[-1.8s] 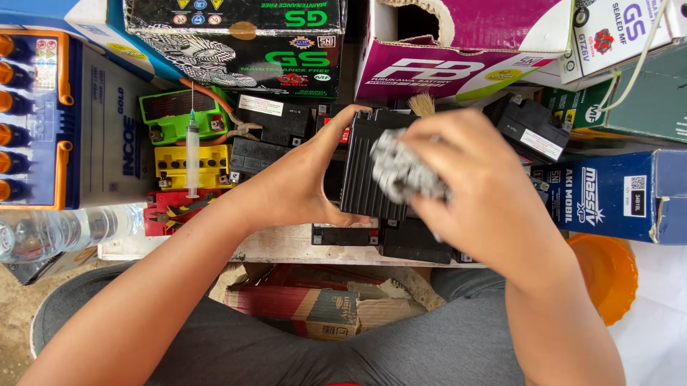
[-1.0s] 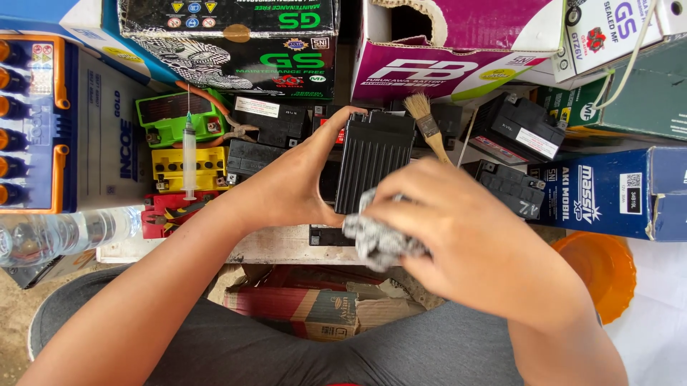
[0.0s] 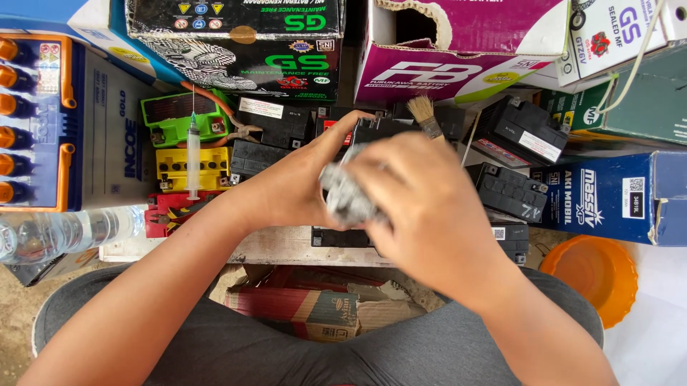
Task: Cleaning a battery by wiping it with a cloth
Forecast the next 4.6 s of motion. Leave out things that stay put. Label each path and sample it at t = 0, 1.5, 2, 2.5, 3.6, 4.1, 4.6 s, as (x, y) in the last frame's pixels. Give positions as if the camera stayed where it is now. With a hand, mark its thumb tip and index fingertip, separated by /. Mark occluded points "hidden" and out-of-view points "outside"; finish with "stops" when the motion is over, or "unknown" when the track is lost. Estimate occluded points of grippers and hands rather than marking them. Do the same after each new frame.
checkered cloth: (350, 195) (376, 158) (376, 155) (364, 250) (435, 183) (435, 174) (434, 173)
left hand: (354, 232)/(359, 115) (364, 234)/(361, 110) (363, 233)/(361, 109) (348, 231)/(367, 111) (372, 231)/(379, 116) (372, 230)/(381, 120) (376, 232)/(368, 117)
right hand: (366, 203)/(351, 166) (378, 165)/(378, 130) (363, 166)/(381, 125) (387, 269)/(351, 236) (416, 178)/(415, 156) (416, 174)/(424, 147) (417, 172)/(415, 148)

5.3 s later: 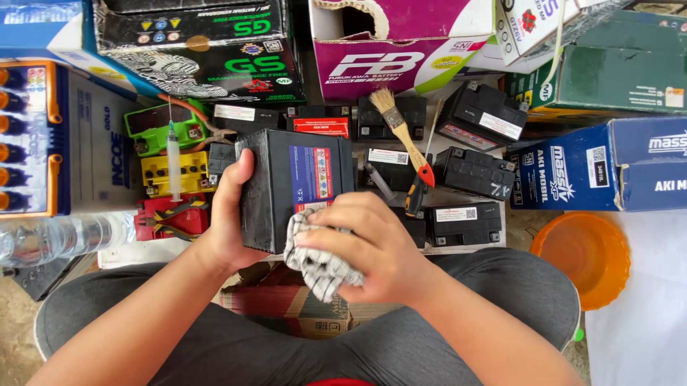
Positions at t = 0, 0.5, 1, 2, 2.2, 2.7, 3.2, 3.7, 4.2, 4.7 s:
black ribbed battery: (297, 191) (285, 182) (282, 175) (304, 200) (300, 204) (303, 208) (285, 184) (289, 183) (302, 200) (302, 203)
checkered cloth: (320, 255) (326, 231) (334, 225) (312, 236) (350, 157) (354, 152) (336, 193) (304, 236) (302, 241) (316, 224)
left hand: (246, 157)/(308, 163) (235, 142)/(293, 150) (232, 134)/(297, 146) (276, 162)/(329, 178) (285, 177)/(335, 191) (281, 175)/(333, 193) (235, 141)/(300, 149) (239, 144)/(302, 149) (265, 160)/(319, 175) (268, 168)/(316, 180)
right hand: (312, 272)/(303, 238) (319, 241)/(314, 211) (322, 232)/(318, 206) (300, 248)/(298, 218) (337, 160)/(340, 133) (342, 154)/(346, 127) (323, 199)/(328, 173) (295, 253)/(293, 215) (292, 266)/(290, 221) (303, 237)/(310, 204)

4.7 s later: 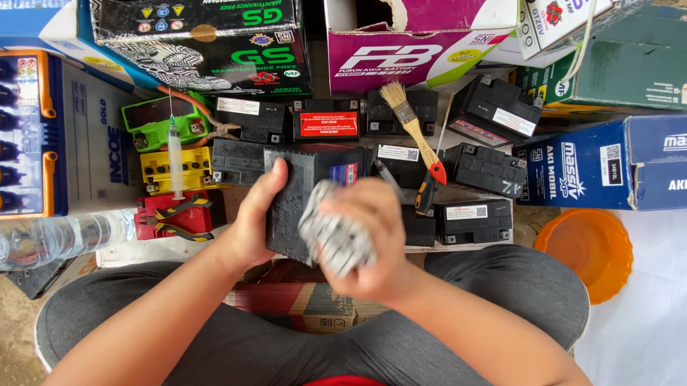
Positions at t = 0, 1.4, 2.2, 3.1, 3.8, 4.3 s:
black ribbed battery: (315, 204) (344, 155) (337, 153) stops
checkered cloth: (335, 229) (384, 166) (344, 186) (295, 156) (274, 193) (267, 152)
left hand: (280, 169)/(327, 180) (356, 214)/(314, 105) (345, 211)/(316, 102) (337, 204)/(315, 111) (320, 192)/(315, 107) (323, 192)/(313, 102)
right hand: (320, 242)/(329, 209) (365, 172)/(368, 146) (336, 195)/(332, 157) (314, 179)/(306, 136) (298, 205)/(286, 174) (294, 172)/(282, 131)

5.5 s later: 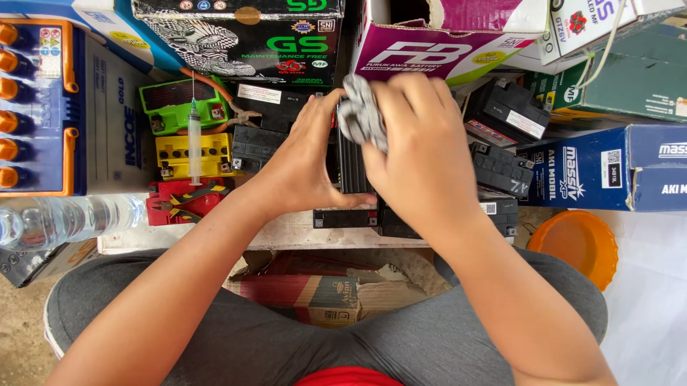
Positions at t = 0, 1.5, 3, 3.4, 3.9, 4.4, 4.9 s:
checkered cloth: (362, 112) (314, 108) (368, 80) (377, 191) (376, 86) (379, 193) (358, 104)
left hand: (375, 204)/(350, 89) (354, 184)/(353, 96) (376, 203)/(348, 88) (370, 198)/(356, 95) (376, 204)/(350, 89) (368, 197)/(354, 94) (370, 202)/(352, 91)
right hand: (379, 135)/(372, 90) (335, 135)/(334, 92) (381, 104)/(385, 68) (388, 198)/(384, 166) (383, 106)/(390, 70) (382, 204)/(386, 169) (368, 124)/(373, 88)

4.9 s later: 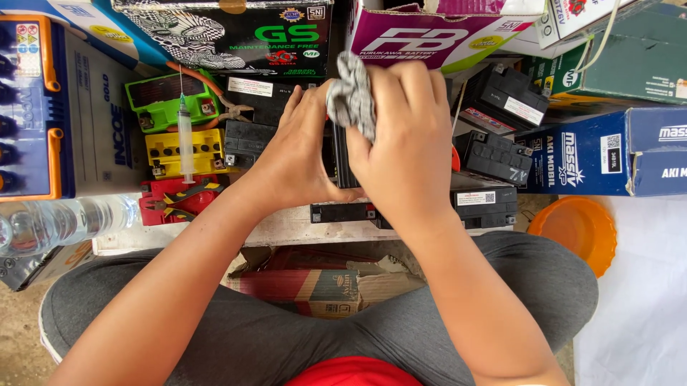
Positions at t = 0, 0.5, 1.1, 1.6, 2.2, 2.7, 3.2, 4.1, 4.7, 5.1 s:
checkered cloth: (351, 95) (335, 151) (324, 193) (315, 112) (314, 94) (320, 168) (313, 144) (306, 154) (304, 145) (298, 146)
left hand: (367, 196)/(345, 82) (358, 182)/(347, 87) (338, 161)/(348, 90) (356, 187)/(347, 88) (356, 184)/(348, 89) (351, 183)/(347, 88) (355, 178)/(357, 110) (354, 177)/(336, 86) (350, 164)/(342, 84) (348, 157)/(342, 87)
right hand: (362, 116)/(366, 79) (354, 175)/(347, 129) (344, 208)/(330, 172) (332, 132)/(330, 89) (330, 120)/(332, 79) (340, 185)/(335, 152) (334, 166)/(334, 130) (334, 175)/(329, 141) (331, 167)/(326, 133) (322, 166)/(319, 133)

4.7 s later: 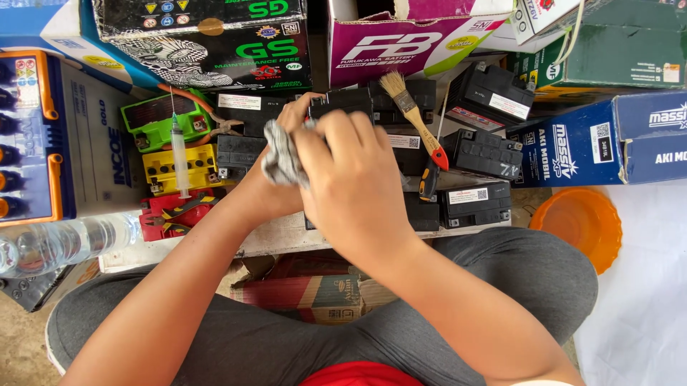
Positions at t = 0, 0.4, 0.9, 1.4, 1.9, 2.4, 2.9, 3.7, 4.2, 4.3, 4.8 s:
checkered cloth: (284, 154) (279, 155) (312, 202) (339, 120) (356, 112) (379, 188) (358, 157) (325, 202) (331, 132) (339, 163) (410, 122)
left hand: (334, 169)/(321, 93) (333, 163)/(322, 96) (325, 171)/(322, 97) (357, 204)/(321, 95) (358, 203)/(324, 97) (354, 201)/(324, 99) (357, 203)/(326, 99) (339, 183)/(326, 99) (354, 200)/(321, 98) (352, 200)/(322, 101) (363, 196)/(327, 96)
right hand: (313, 173)/(304, 142) (305, 173)/(298, 142) (324, 205)/(316, 181) (347, 137)/(352, 100) (353, 127)/(366, 97) (373, 199)/(368, 168) (359, 172)/(363, 134) (343, 210)/(321, 178) (346, 147)/(340, 112) (357, 180)/(344, 141) (387, 131)/(390, 108)

